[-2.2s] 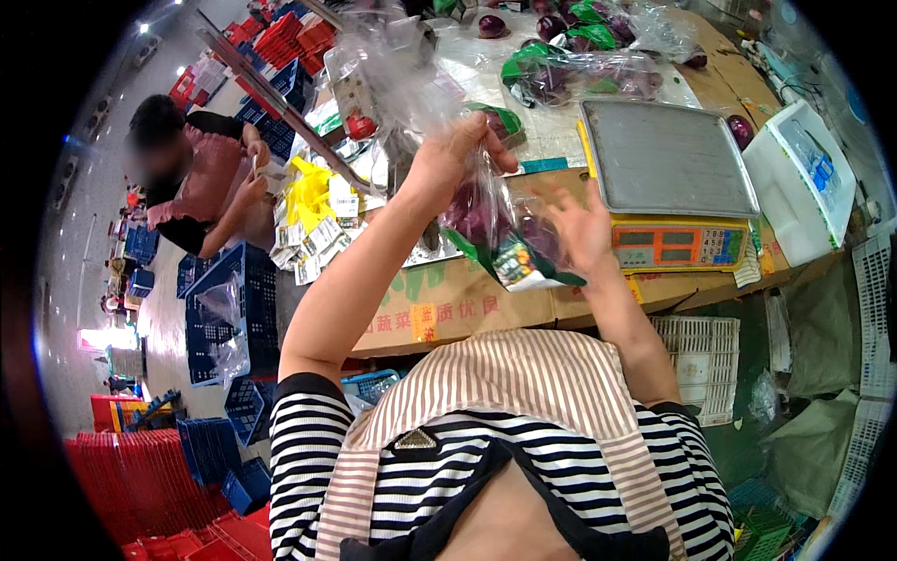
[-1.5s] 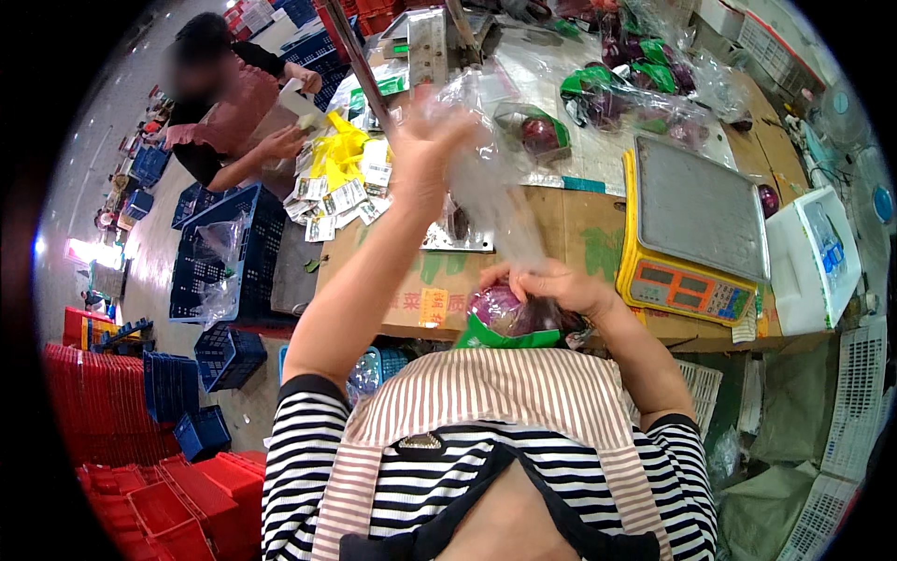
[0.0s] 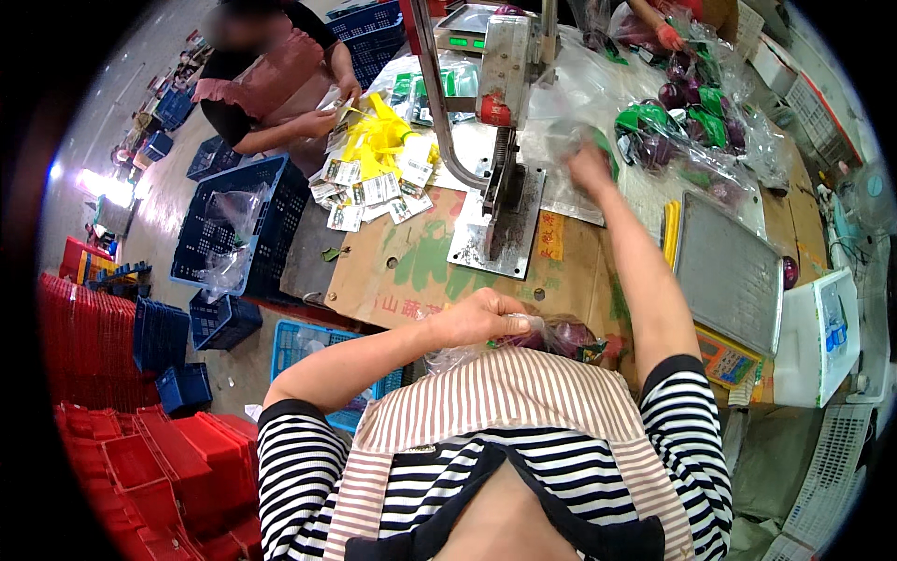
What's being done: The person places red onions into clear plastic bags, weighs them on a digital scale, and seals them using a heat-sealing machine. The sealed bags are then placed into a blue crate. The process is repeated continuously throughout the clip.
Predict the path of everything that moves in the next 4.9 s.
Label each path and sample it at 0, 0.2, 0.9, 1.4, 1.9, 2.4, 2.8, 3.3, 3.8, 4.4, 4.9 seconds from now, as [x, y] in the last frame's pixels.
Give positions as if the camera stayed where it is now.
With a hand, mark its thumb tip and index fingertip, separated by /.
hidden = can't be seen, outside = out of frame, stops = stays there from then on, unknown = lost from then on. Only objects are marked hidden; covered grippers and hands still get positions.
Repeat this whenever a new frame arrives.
clear bag of red onions with green label: [549, 338] [552, 328] [553, 258] [537, 223] [546, 239] [544, 243] [539, 237] [515, 278] [236, 197] [225, 203] [232, 221]
clear bag of red onions with green label: [648, 139] [648, 139] [648, 139] [648, 139] [648, 139] [648, 139] [648, 139] [648, 139] [648, 139] [633, 208] [615, 253]
clear bag with one red onion and green label: [586, 146] [606, 152] [586, 163] stops
metal sealer lever with black knob: [548, 22] [548, 22] [548, 22] [548, 22] [560, 25] [554, 214] [540, 206] [566, 104] outside stops
left hand: [532, 325]/[527, 334] [532, 309]/[529, 316] [497, 227]/[499, 243] [482, 219]/[477, 234] [494, 227]/[491, 239] [501, 237]/[494, 250] [493, 233]/[486, 245] [524, 263]/[517, 271] [189, 206]/[194, 197] [241, 214]/[237, 206] [542, 267]/[544, 219]
right hand: [560, 159]/[573, 143] [558, 153]/[564, 136] [531, 249]/[533, 235] [528, 246]/[540, 210] outside [532, 286]/[520, 290] [513, 264]/[506, 267] [558, 267]/[571, 253] [561, 250]/[558, 246] [635, 161]/[658, 158] [682, 206]/[673, 202]

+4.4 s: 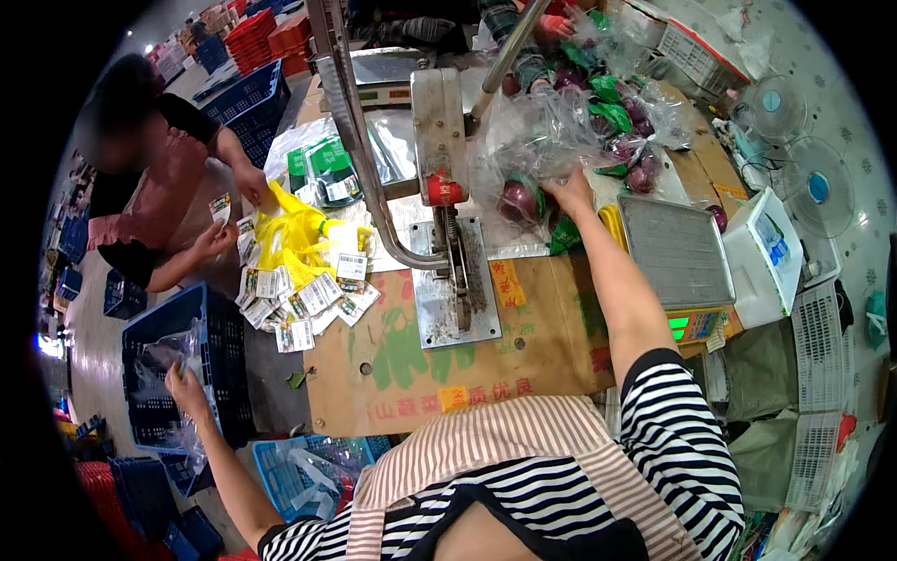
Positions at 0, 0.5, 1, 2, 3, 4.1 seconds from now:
clear bag of red onions with green label: [163, 362] [184, 385] stops
clear bag of red onions with green label: [565, 222] [581, 285] [585, 350] [588, 344] [560, 368] [563, 395]
left hand: [184, 369]/[175, 361] [523, 327]/[507, 281] [653, 259]/[651, 258] [597, 277]/[591, 247] [581, 196]/[549, 169] [569, 309]/[560, 245]
right hand: [553, 176]/[572, 164] [624, 217]/[616, 216] [675, 269]/[662, 261] [670, 257]/[640, 231] [546, 298]/[534, 312] [523, 351]/[515, 367]

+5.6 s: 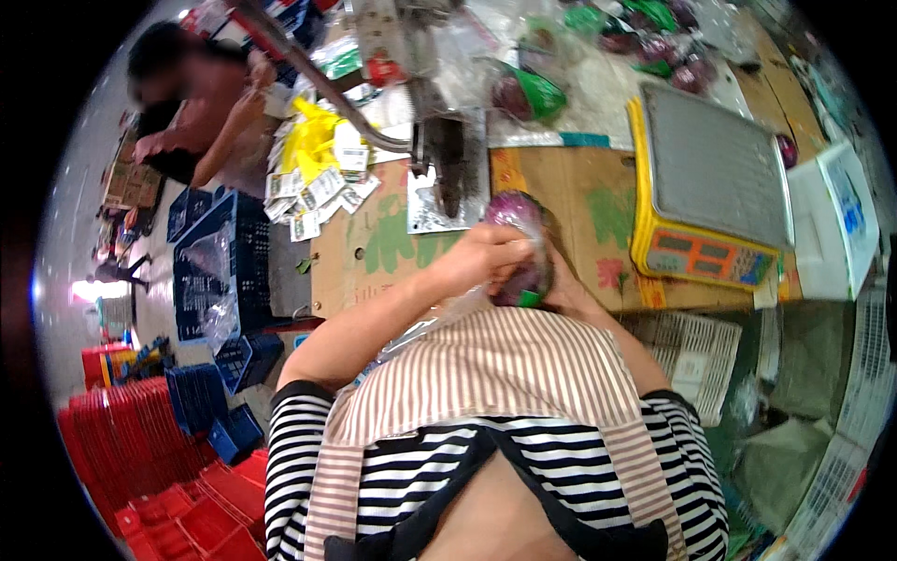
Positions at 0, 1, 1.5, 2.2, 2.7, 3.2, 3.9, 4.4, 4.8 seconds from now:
clear bag of red onions with green label: [517, 250] [495, 182] [497, 180] [508, 187] [496, 191] [485, 183] [268, 291] [210, 271] [198, 278]
clear bag with one red onion and green label: [523, 95] [492, 92] [498, 91] [492, 94] [492, 94] [492, 94] [492, 94] [492, 94] [523, 99]
metal sealer lever with black knob: outside outside outside outside [521, 156] outside stops
left hand: [526, 247]/[521, 270] [442, 180]/[447, 191] [443, 185]/[443, 200] [450, 183]/[458, 189] [455, 187]/[461, 193] [442, 180]/[448, 193] [252, 247]/[266, 250] [194, 280]/[198, 286] [202, 285]/[193, 286]
right hand: [536, 236]/[502, 248] [527, 120]/[549, 99] [483, 68]/[486, 70] outside/[449, 13] [496, 226]/[491, 239] [578, 120]/[571, 124] [295, 247]/[289, 242] [548, 98]/[559, 87] [503, 90]/[519, 67]

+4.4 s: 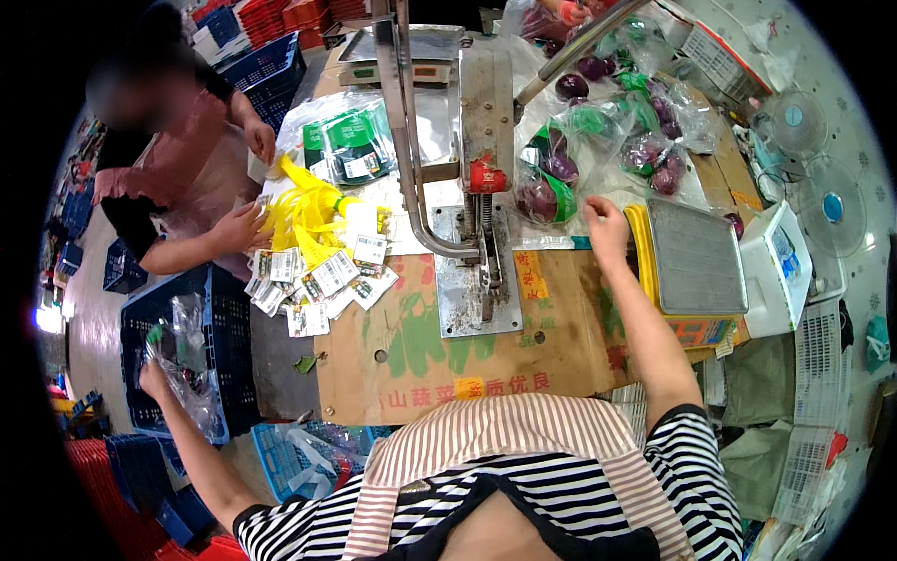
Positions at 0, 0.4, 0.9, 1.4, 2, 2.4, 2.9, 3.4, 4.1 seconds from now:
clear bag of red onions with green label: [171, 345] [164, 358] [189, 375] stops
clear bag with one red onion and green label: [541, 199] [543, 202] [602, 294] [642, 372] [633, 364] [622, 343] [609, 349] [626, 377] [610, 365]
left hand: [152, 353]/[155, 360] [168, 366]/[157, 365] [543, 312]/[542, 275] [657, 289]/[656, 265] [650, 259]/[645, 253] [596, 251]/[591, 254] [600, 250]/[599, 249] [668, 265]/[666, 241] [636, 304]/[631, 308]
right hand: [580, 211]/[587, 199] [517, 187]/[532, 164] [634, 249]/[633, 230] [700, 278]/[703, 270] [638, 307]/[626, 284] [608, 342]/[616, 298] [625, 318]/[624, 309] [632, 282]/[629, 249] [587, 356]/[579, 301]

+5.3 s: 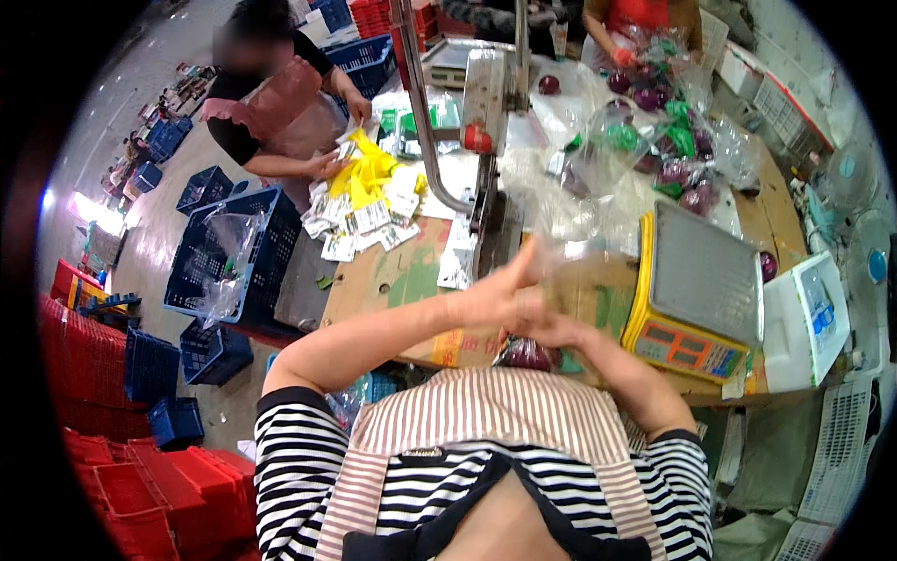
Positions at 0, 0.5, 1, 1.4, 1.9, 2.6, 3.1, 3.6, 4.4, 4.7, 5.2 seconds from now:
clear bag with one red onion and green label: [528, 353] [538, 355] [521, 275] [523, 259] [530, 248] [540, 256] [520, 242] [358, 302] [227, 264] [229, 253] [229, 253]
clear bag of dark red onions with green label: [577, 170] [577, 170] [577, 170] [577, 170] [577, 170] [577, 170] [577, 170] [577, 170] [577, 170] [558, 181] [554, 291]
metal sealer lever with black knob: [521, 42] [521, 42] [521, 42] [521, 42] [520, 141] [516, 225] [528, 79] stops
left hand: [545, 300]/[543, 246] [493, 348]/[479, 335] [473, 260]/[469, 269] [468, 255]/[468, 256] [475, 258]/[476, 257] [484, 263]/[480, 265] [498, 258]/[494, 261] [335, 256]/[336, 268] [230, 251]/[222, 245] [402, 240]/[403, 213] [567, 232]/[567, 231]
right hand: [509, 325]/[499, 317] [533, 331]/[514, 348] [528, 291]/[529, 246] [535, 266]/[530, 218] unknown

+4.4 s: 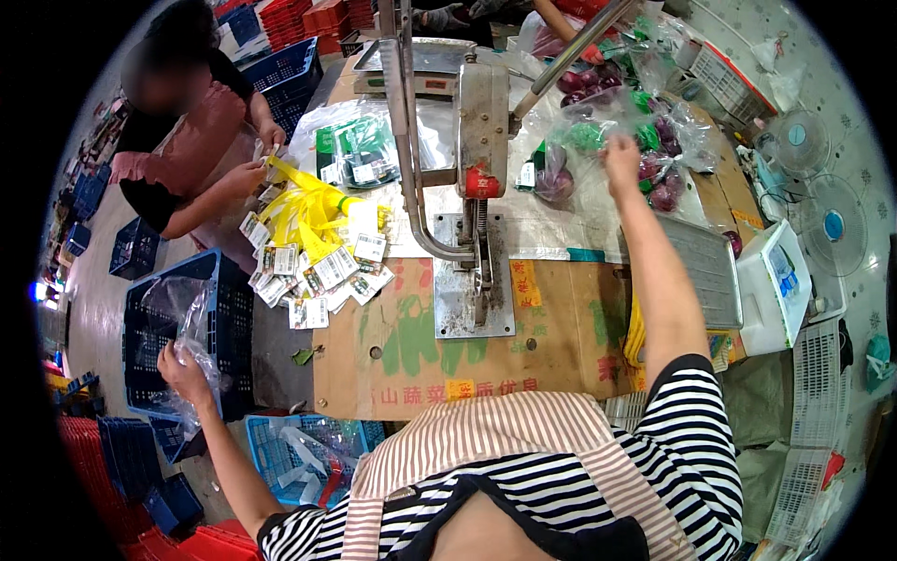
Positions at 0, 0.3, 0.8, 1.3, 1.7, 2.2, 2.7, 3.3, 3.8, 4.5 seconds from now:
clear bag of dark red onions with green label: [554, 180] [568, 222] [558, 320] [556, 308] [559, 320] [553, 347] [564, 361] [559, 363] [589, 353] [599, 344]
left hand: [184, 343]/[173, 338] [413, 323]/[409, 293] [570, 264]/[567, 260] [561, 302]/[562, 269] [560, 292]/[555, 279] [548, 305]/[545, 301] [576, 326]/[587, 321] [592, 314]/[598, 306] [599, 255]/[591, 246] [647, 242]/[637, 239]
right hand: [605, 139]/[613, 137] [651, 123]/[644, 136] [596, 306]/[617, 259] [567, 329]/[587, 298] [584, 334]/[587, 319] [571, 342]/[563, 332] [591, 322]/[575, 319] [604, 359]/[621, 315] [644, 291]/[631, 288] [636, 300]/[651, 280]

